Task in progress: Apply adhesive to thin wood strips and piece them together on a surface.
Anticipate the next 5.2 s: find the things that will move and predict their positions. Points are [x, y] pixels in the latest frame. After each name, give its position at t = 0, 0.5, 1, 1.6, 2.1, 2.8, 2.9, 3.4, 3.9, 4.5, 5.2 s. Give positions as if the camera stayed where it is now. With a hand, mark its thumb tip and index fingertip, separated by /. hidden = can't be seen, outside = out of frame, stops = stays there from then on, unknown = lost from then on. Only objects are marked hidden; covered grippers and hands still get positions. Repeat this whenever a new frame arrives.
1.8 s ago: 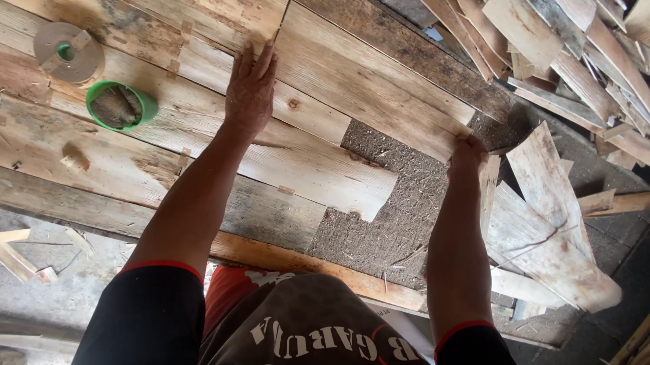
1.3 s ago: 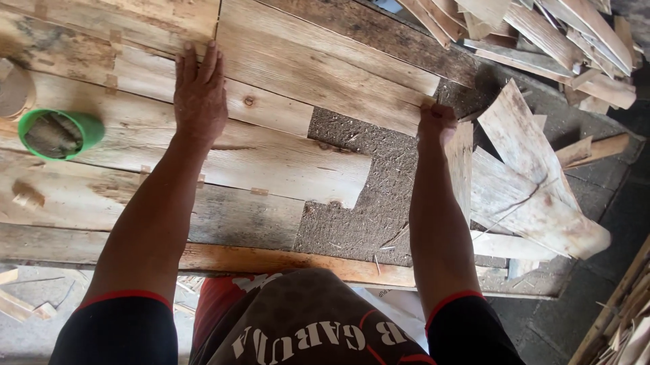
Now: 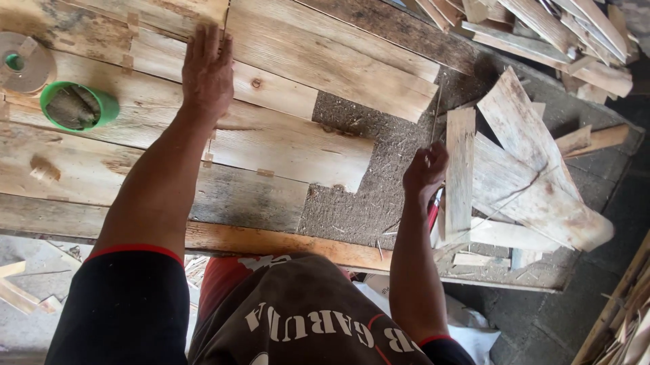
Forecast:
green cup with sponge: [77, 106] [77, 106] [77, 106] [77, 106] [77, 106] [77, 106] [77, 106] [28, 73] [105, 91] [35, 130] [35, 130]
left hand: [229, 62]/[225, 33] [245, 113]/[233, 83] [254, 246]/[248, 229] [163, 238]/[148, 232] [49, 173]/[36, 163] [45, 148]/[27, 144] [45, 148]/[10, 140] [19, 145]/[11, 141] [17, 144]/[16, 142] [45, 147]/[41, 147] [93, 161]/[86, 163]
right hand: [423, 151]/[435, 143] [434, 237]/[441, 232] [388, 229]/[400, 217] [434, 227]/[446, 225] [403, 225]/[413, 218] [224, 165]/[223, 151] [166, 153]/[162, 133] [62, 98]/[5, 28] [153, 109]/[132, 46] [104, 124]/[83, 94] [90, 159]/[93, 158]

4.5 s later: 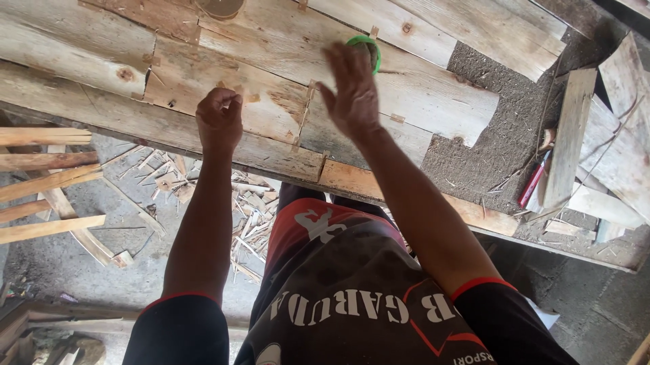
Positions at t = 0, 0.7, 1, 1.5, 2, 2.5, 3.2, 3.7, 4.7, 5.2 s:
short brown tape strip: hidden [283, 113] [309, 103] [318, 96] [333, 96] [344, 75] [362, 84] [355, 81] stops
left hand: [239, 97]/[235, 96] [285, 114]/[275, 116] [270, 113]/[270, 112] [257, 104]/[258, 101] [335, 92]/[328, 94] [346, 74]/[323, 59] [335, 70]/[315, 58] [345, 80]/[339, 63] [352, 77]/[348, 55] [354, 78]/[347, 52]
right hand: [317, 80]/[323, 49] [291, 112]/[292, 111] [303, 112]/[305, 111] [329, 105]/[329, 105] [335, 96]/[337, 99] [353, 76]/[362, 73] [373, 84]/[389, 79] [366, 81]/[379, 70] [363, 77]/[376, 72] [362, 79]/[374, 73]

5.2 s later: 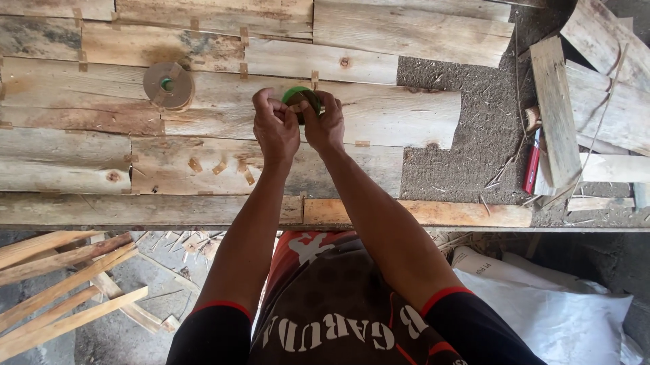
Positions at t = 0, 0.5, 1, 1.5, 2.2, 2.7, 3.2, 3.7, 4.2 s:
short brown tape strip: [297, 107] [295, 106] [305, 97] [338, 73] [313, 35] [315, 33] stops
left hand: [289, 108]/[272, 90] [290, 104]/[273, 88] [297, 102]/[279, 84] [323, 80]/[306, 64] [291, 58]/[305, 44] [292, 65]/[307, 45] [292, 63]/[313, 42] stops
right hand: [303, 104]/[315, 95] [297, 103]/[316, 91] [315, 96]/[322, 81] [345, 74]/[344, 76] [320, 46]/[325, 45] [321, 33]/[322, 37] [316, 35]/[321, 38] [316, 34]/[321, 36] [323, 28]/[325, 31]

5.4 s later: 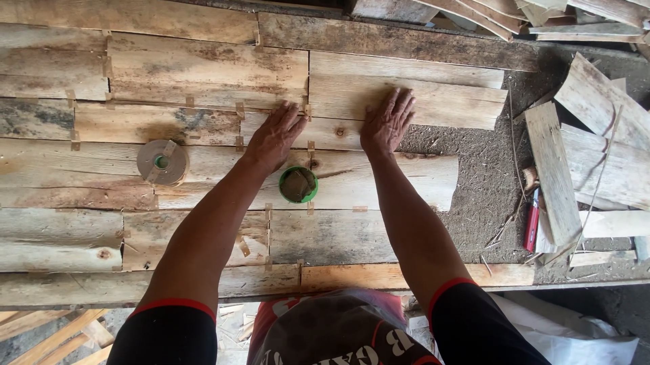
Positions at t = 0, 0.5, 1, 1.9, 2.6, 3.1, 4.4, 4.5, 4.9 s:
left hand: [278, 136]/[307, 115] [279, 137]/[306, 116] [279, 134]/[305, 114] [271, 124]/[302, 107] [279, 131]/[311, 107] stops
right hand: [370, 102]/[400, 87] [327, 108]/[319, 78] [322, 109]/[318, 78] [321, 104]/[320, 73] [309, 96]/[323, 74] [307, 98]/[320, 73] [302, 95]/[315, 71] [304, 95]/[317, 71] [303, 95]/[317, 80]

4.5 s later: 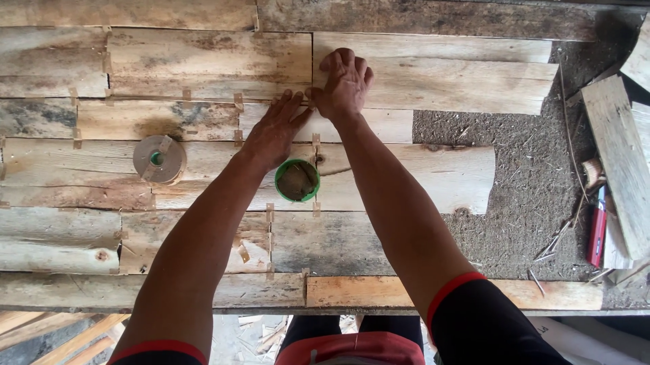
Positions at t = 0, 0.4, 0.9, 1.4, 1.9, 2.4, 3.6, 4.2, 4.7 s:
left hand: [281, 134]/[313, 106] [282, 134]/[313, 109] [279, 134]/[313, 110] [281, 127]/[303, 104] [283, 133]/[312, 106] [281, 128]/[300, 99] [271, 117]/[286, 95] [190, 289]/[187, 279] [226, 307]/[219, 301]
right hand: [310, 96]/[323, 68] [309, 95]/[324, 78] [309, 101]/[325, 73] [312, 111]/[323, 72] [309, 90]/[326, 75] [308, 111]/[323, 74] [375, 231]/[378, 214] [250, 264]/[241, 261] [229, 250]/[225, 247]

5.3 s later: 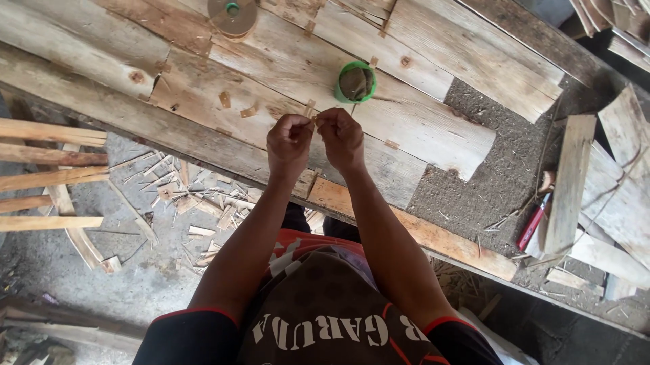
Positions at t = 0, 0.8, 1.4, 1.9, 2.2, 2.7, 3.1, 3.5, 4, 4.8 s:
short brown tape strip: [314, 121] [353, 95] [351, 95] [358, 90] [355, 91] [356, 89] [349, 88] [351, 89] [376, 74] [434, 25]
left hand: [312, 123]/[309, 123] [349, 92]/[346, 94] [350, 84]/[328, 77] [341, 80]/[323, 68] [349, 85]/[339, 69] [351, 86]/[340, 71] [345, 82]/[334, 63] [345, 84]/[338, 64] [366, 71]/[350, 49] [431, 20]/outside
right hand: [321, 122]/[319, 118] [357, 93]/[373, 83] [359, 95]/[376, 89] [369, 95]/[385, 81] [367, 96]/[380, 77] [388, 92]/[401, 75] [353, 86]/[374, 78] [358, 84]/[367, 85] [389, 72]/[391, 69] [439, 29]/[434, 34]

